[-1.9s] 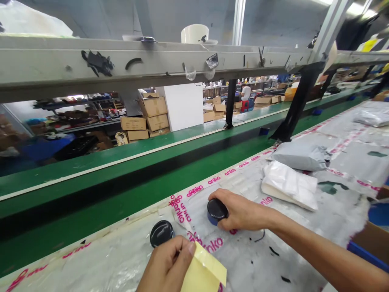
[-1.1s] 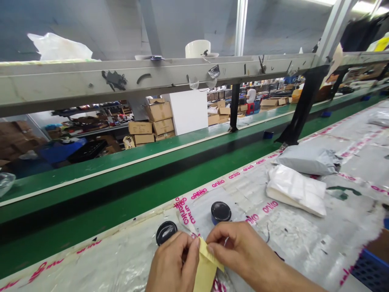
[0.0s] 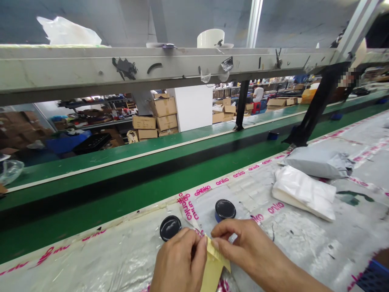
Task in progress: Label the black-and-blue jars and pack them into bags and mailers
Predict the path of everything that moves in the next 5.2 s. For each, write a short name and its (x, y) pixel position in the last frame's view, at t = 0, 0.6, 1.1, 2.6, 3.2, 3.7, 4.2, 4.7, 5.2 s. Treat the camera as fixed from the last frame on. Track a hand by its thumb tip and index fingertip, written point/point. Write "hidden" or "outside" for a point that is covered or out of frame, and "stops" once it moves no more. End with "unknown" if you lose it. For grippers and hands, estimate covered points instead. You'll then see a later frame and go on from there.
black-and-blue jar: (225, 211) (225, 211) (225, 211) (225, 211) (225, 211) (225, 211) (225, 211) (225, 209) (201, 209)
yellow sticker sheet: (213, 265) (212, 268) (217, 272) (236, 257) (236, 258) (236, 258) (235, 256) (207, 246) (169, 244)
left hand: (202, 235)/(198, 259) (203, 236)/(200, 259) (206, 244)/(203, 263) (223, 235)/(224, 241) (222, 235)/(224, 243) (223, 235)/(224, 243) (221, 234)/(223, 242) (197, 222)/(198, 239) (162, 212)/(166, 227)
right hand: (218, 241)/(212, 247) (221, 247)/(218, 255) (225, 237)/(223, 243) (229, 203)/(233, 211) (232, 205)/(230, 209) (225, 198)/(231, 208) (225, 199)/(227, 202) (226, 215)/(221, 192) (202, 200)/(201, 186)

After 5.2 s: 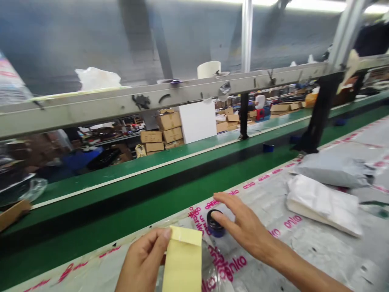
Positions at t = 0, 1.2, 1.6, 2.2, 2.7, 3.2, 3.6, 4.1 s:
yellow sticker sheet: (183, 260) (184, 265) (186, 277) (191, 256) (198, 263) (197, 267) (198, 269) (195, 275)
left hand: (175, 227)/(179, 243) (191, 265)/(191, 233) (183, 244)/(188, 245) unknown
right hand: (212, 214)/(210, 199) (189, 235)/(185, 239) (187, 246)/(190, 243) (187, 260)/(183, 258) (204, 261)/(205, 267) (204, 251)/(205, 247) (206, 251)/(212, 256) (213, 262)/(208, 272)

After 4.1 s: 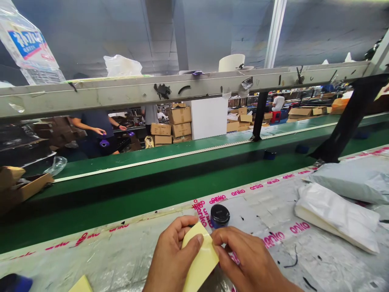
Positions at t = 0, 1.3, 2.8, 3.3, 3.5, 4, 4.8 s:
yellow sticker sheet: (200, 255) (206, 264) (207, 260) (210, 262) (209, 262) (208, 262) (208, 266)
left hand: (206, 232)/(200, 222) (209, 239)/(207, 255) (211, 239)/(203, 255) (215, 241)/(207, 257) (212, 242)/(206, 257) (212, 241)/(205, 257) (209, 246)/(207, 260)
right hand: (218, 248)/(213, 256) (215, 235)/(217, 246) (215, 235)/(214, 246) (216, 234)/(216, 244) (213, 233)/(211, 242) (227, 239)/(218, 236) (219, 246)/(212, 251)

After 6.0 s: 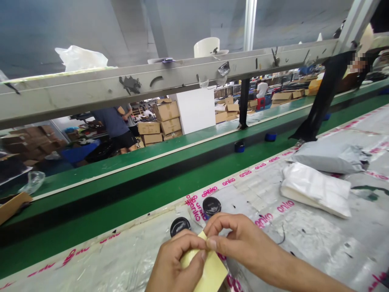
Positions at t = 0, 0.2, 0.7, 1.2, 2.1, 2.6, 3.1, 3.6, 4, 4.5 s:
yellow sticker sheet: (207, 264) (208, 267) (189, 255) (185, 256) (190, 251) (195, 253) (197, 256) (196, 229) (176, 215) (174, 243)
left hand: (207, 249)/(213, 257) (208, 248)/(212, 236) (183, 224)/(174, 209) (177, 224)/(169, 214) (192, 231)/(185, 219) (196, 235)/(188, 217) (198, 240)/(193, 231) (183, 226)/(183, 229) (182, 226)/(181, 223) (176, 225)/(174, 214)
right hand: (210, 241)/(211, 247) (212, 229)/(214, 240) (200, 258)/(197, 264) (199, 251)/(193, 251) (191, 248)/(188, 223) (199, 230)/(197, 216) (198, 224)/(198, 214) (204, 205)/(194, 197) (185, 227)/(179, 214) (179, 224)/(168, 232)

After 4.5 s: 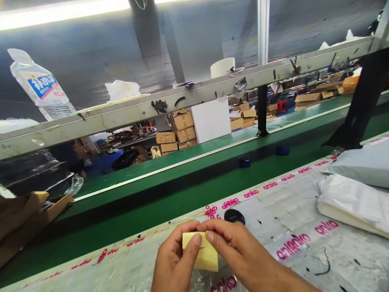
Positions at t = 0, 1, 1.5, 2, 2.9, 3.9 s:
yellow sticker sheet: (201, 251) (206, 266) (216, 270) (209, 279) (213, 271) (215, 273)
left hand: (202, 232)/(198, 222) (206, 236)/(205, 257) (208, 244)/(208, 265) (202, 245)/(205, 268) (207, 246)/(210, 266) (209, 244)/(208, 269)
right hand: (205, 231)/(194, 239) (208, 247)/(203, 249) (216, 258)/(216, 257) unknown

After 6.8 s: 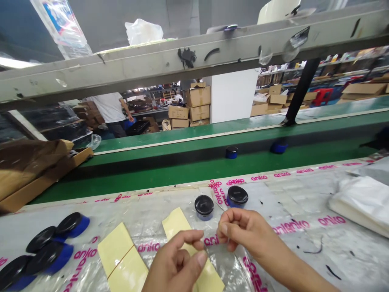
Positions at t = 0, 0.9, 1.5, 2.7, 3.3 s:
black-and-blue jar: (232, 152) (232, 152) (232, 152) (232, 152) (227, 144)
small clear sticker: (219, 228) (214, 223) (215, 216) (243, 188) hidden
left hand: (207, 241)/(204, 232) (215, 220)/(215, 226) (215, 223)/(214, 230) (213, 162)/(205, 143) (229, 153)/(219, 131)
right hand: (217, 225)/(222, 233) (217, 222)/(219, 226) (217, 218)/(213, 216) (246, 188)/(246, 190) (267, 173)/(262, 172)

